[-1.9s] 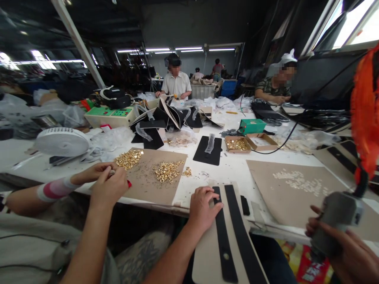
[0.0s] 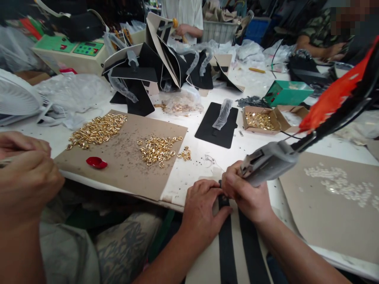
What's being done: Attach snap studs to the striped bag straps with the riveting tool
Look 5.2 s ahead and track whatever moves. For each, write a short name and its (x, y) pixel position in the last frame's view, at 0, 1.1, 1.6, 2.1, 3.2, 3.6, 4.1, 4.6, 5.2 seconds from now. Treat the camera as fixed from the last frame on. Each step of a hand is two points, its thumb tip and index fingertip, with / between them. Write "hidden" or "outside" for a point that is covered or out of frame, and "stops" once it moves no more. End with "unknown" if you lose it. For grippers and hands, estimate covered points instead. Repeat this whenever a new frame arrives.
grey riveting tool with orange cord: (265, 164) (274, 170) outside (358, 267) stops
beige bag panel with black stripes and snap stud: (232, 246) (234, 258) (234, 262) (234, 264) (235, 243) (236, 229) (237, 225) (236, 230) (243, 237)
left hand: (230, 209)/(227, 194) (229, 212)/(228, 199) (228, 211)/(226, 198) (228, 211)/(225, 197) (226, 212)/(224, 194) (223, 208)/(226, 191) (222, 207)/(225, 191) (219, 207)/(197, 184) (234, 220)/(233, 215)
right hand: (228, 175)/(235, 184) (236, 175)/(234, 175) (332, 228)/(314, 208) outside/(336, 270) (244, 202)/(246, 207) (246, 203)/(247, 208) (244, 204)/(245, 207) (241, 207)/(241, 208) (250, 219)/(251, 224)

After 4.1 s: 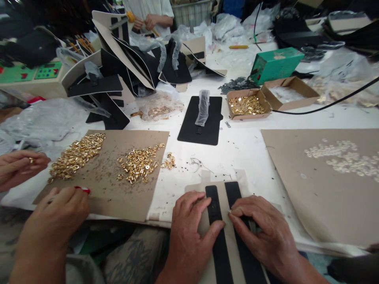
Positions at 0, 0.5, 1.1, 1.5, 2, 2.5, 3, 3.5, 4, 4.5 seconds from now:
beige bag panel with black stripes and snap stud: (228, 241) (226, 249) (232, 259) (221, 253) (222, 252) (222, 249) (219, 249) (220, 248) (223, 257) outside
left hand: (213, 219)/(211, 201) (204, 226)/(181, 197) (219, 241)/(222, 229) (200, 208)/(208, 198) (200, 206)/(204, 205) (202, 203)/(205, 199) (202, 203)/(205, 201) (201, 204)/(205, 200) (199, 205)/(194, 182) (210, 222)/(217, 209)
right hand: (235, 213)/(235, 218) (233, 216)/(232, 218) (241, 234)/(240, 242) (226, 233)/(222, 237) (224, 236)/(219, 240) (224, 233)/(220, 238) (223, 232)/(220, 238) (223, 230)/(219, 235) (223, 229)/(219, 235) (224, 238)/(226, 249)

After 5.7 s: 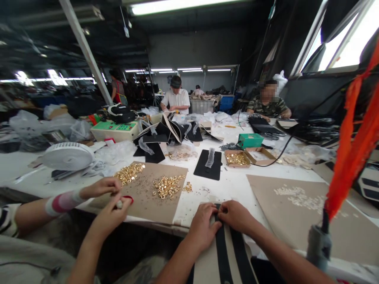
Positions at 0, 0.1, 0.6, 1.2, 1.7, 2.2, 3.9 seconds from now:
grey riveting tool with orange cord: (319, 248) (319, 248) (318, 251) (318, 254) (321, 246) (249, 184) (231, 184)
beige bag panel with black stripes and snap stud: (226, 251) (226, 245) (222, 236) (230, 256) (232, 263) (228, 256) (227, 252)
left hand: (217, 223)/(219, 212) (217, 224)/(220, 213) (220, 231)/(218, 216) (220, 224)/(221, 214) (222, 222)/(224, 214) stops
right hand: (222, 214)/(222, 217) (222, 214)/(221, 217) (222, 213)/(220, 219) (317, 270)/(313, 261) (305, 244)/(303, 237) (225, 187)/(229, 191) (213, 192)/(220, 199)

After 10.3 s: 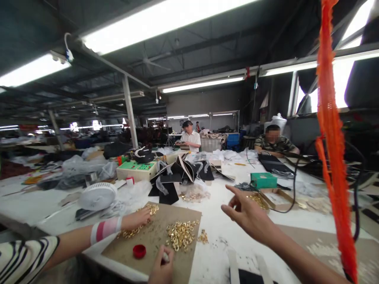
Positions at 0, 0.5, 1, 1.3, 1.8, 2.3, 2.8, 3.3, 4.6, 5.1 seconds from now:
gold snap stud: hidden hidden (208, 239) (210, 239) (241, 265) (248, 280) stops
right hand: (225, 206)/(226, 189) (215, 234)/(213, 232) (213, 243)/(210, 243) (216, 242)/(213, 243) (245, 267)/(242, 267) (254, 283)/outside (256, 280)/outside (254, 281)/outside stops

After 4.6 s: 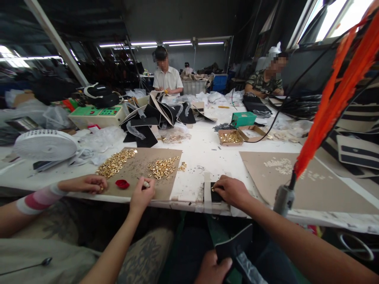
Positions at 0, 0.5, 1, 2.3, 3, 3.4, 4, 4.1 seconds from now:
striped bag panel with black back and plastic-wrapped handle: (240, 256) (244, 262) outside (264, 281) (230, 242) (224, 229) (223, 223) (223, 223)
gold snap stud: (213, 189) (213, 188) (221, 197) hidden hidden hidden hidden hidden
left hand: (150, 175)/(145, 184) (147, 175)/(143, 184) (231, 250)/(221, 235) (206, 219)/(197, 200) unknown
right hand: (217, 188)/(214, 190) (215, 190)/(215, 191) (262, 233)/(255, 218) (268, 236)/(252, 230) (225, 200)/(224, 203) (220, 186)/(219, 187) stops

